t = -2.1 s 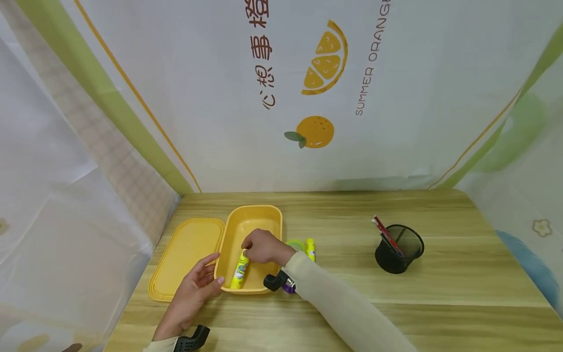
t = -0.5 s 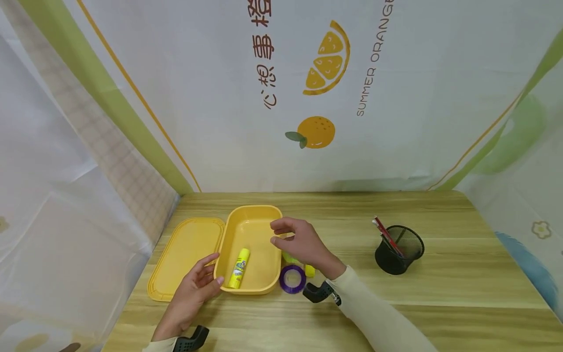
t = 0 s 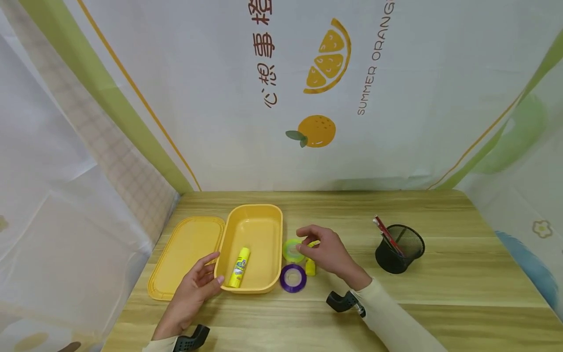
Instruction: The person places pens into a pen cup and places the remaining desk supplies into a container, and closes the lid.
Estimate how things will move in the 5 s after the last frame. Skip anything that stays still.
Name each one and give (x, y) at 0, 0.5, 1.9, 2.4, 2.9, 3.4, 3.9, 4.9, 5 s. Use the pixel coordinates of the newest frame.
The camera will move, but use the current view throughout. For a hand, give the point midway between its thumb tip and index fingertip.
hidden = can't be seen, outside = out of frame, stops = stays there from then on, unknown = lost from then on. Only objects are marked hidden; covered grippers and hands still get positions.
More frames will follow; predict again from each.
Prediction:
yellow glue stick: (311, 260) (310, 257) (311, 257) (314, 252) (311, 246) (301, 242) (281, 242) (263, 245) (260, 247)
right hand: (292, 242) (306, 250) (306, 255) (309, 251) (307, 244) (296, 241) (276, 242) (257, 244) (255, 246)

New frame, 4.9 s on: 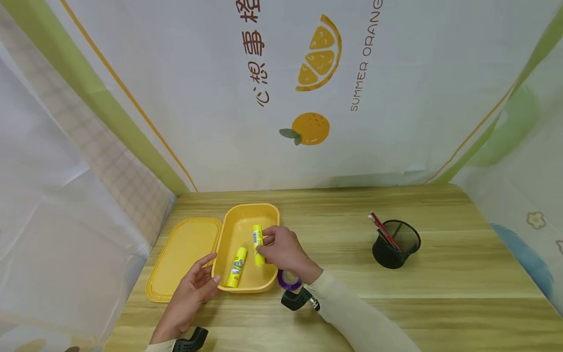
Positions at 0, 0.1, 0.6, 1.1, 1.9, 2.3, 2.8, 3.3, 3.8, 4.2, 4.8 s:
yellow glue stick: (259, 244) (256, 246) (249, 250) (246, 251) (241, 255) stops
right hand: (254, 244) (252, 245) (245, 247) (245, 245) (243, 252) (238, 249) (234, 238) (249, 233) (272, 237) (290, 250) (287, 266)

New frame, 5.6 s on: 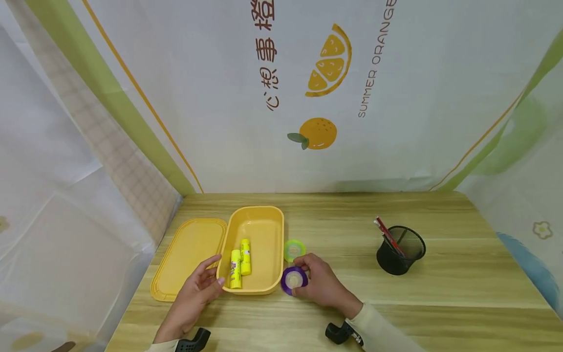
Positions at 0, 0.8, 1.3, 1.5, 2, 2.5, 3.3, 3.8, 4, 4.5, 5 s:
purple tape roll: (295, 281) (294, 282) (296, 282) (297, 280) (299, 273) (302, 254) (289, 238) (279, 234) (274, 233) (265, 229) (261, 229)
right hand: (289, 280) (284, 287) (285, 285) (286, 284) (290, 277) (294, 257) (279, 240) (269, 237) (264, 235) (257, 229) (254, 229)

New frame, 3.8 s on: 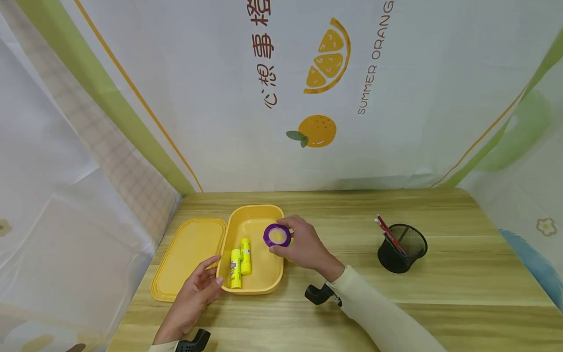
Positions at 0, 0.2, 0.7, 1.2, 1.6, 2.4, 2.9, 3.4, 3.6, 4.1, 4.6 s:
purple tape roll: (277, 236) (272, 234) (264, 230) (260, 230) (255, 229) (255, 228) (255, 233) (258, 237) stops
right hand: (269, 236) (264, 234) (257, 229) (253, 228) (248, 226) (251, 227) (251, 226) (247, 218) (247, 218) (254, 222) (273, 228)

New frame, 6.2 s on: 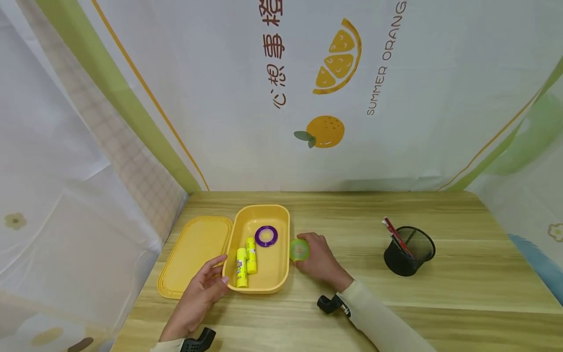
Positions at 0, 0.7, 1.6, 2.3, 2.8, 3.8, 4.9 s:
light green tape roll: (299, 249) (301, 248) (305, 240) (305, 234) (292, 236) (274, 239) (259, 245)
right hand: (292, 252) (294, 250) (299, 239) (299, 233) (286, 235) (267, 239) (255, 245)

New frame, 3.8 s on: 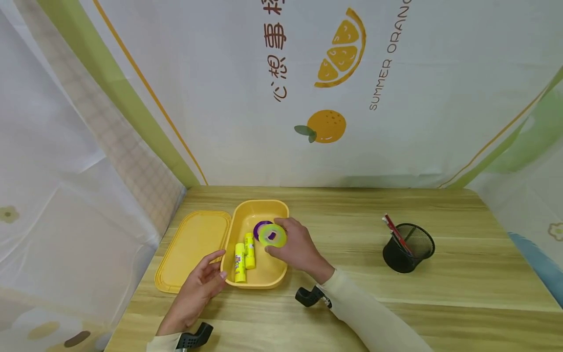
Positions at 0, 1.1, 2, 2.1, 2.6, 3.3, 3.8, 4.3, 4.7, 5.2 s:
light green tape roll: (273, 236) (258, 241) (257, 242) (257, 242) (261, 243) (269, 249) stops
left hand: (221, 262) (221, 263) (221, 263) (221, 262) (221, 263) (221, 262) (221, 262) (220, 261) (203, 258) (163, 260)
right hand: (265, 235) (254, 241) (255, 248) (255, 248) (254, 244) (251, 237) (253, 234) (258, 235) (250, 241) (259, 241)

